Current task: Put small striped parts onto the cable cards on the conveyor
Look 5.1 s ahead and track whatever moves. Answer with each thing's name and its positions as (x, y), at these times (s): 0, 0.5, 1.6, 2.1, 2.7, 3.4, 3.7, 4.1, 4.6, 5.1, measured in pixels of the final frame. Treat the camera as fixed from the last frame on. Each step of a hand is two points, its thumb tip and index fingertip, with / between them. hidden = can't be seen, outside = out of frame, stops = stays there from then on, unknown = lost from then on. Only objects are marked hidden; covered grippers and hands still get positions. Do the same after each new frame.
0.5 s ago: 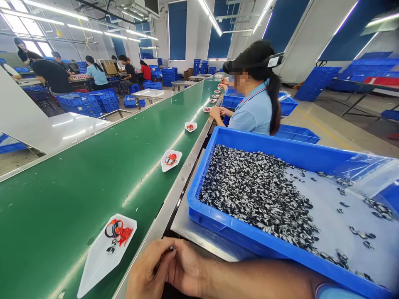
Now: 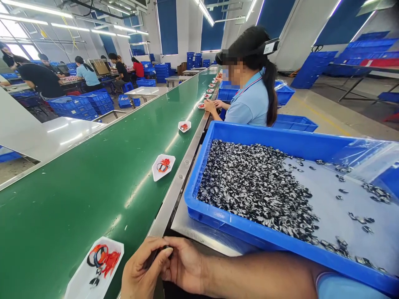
small black-and-white striped part: (167, 247) (155, 242) hidden hidden hidden hidden hidden hidden hidden hidden
small black-and-white striped part: hidden hidden hidden hidden hidden hidden (169, 247) (174, 254) (150, 209) hidden
left hand: (169, 253)/(169, 245) (155, 241)/(159, 234) (150, 204)/(149, 205) (176, 262)/(182, 250) (179, 263)/(184, 260) (175, 256)/(177, 248) (173, 249)/(171, 243) (177, 255)/(171, 252) (151, 212)/(152, 208) (144, 196)/(143, 200)
right hand: (165, 240)/(160, 247) (166, 242)/(165, 249) (169, 241)/(169, 250) unknown

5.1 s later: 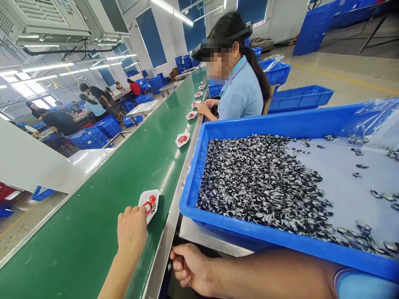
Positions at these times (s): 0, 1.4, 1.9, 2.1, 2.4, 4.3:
right hand: (176, 256)/(174, 258) (167, 249)/(171, 250) (171, 251)/(164, 260) (173, 250)/(166, 260) (174, 250)/(170, 255) (216, 220)/(222, 205)

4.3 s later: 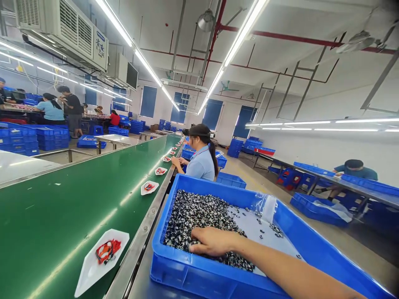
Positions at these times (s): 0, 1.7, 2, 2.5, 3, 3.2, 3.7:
handful of black-and-white striped parts: hidden (208, 222) (194, 243) (166, 284) outside outside outside
right hand: (192, 251)/(194, 243) (199, 205)/(207, 225) outside outside outside outside outside

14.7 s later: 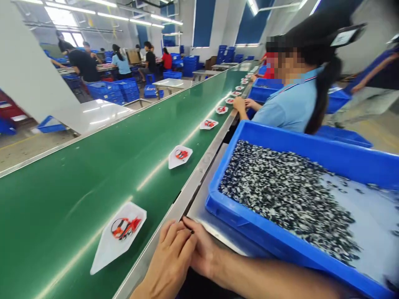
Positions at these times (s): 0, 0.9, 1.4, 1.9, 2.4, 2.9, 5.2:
left hand: (195, 251)/(199, 239) (173, 212)/(172, 208) (159, 182)/(157, 185) (151, 190)/(151, 193) (190, 237)/(193, 234) (194, 234)/(195, 236) unknown

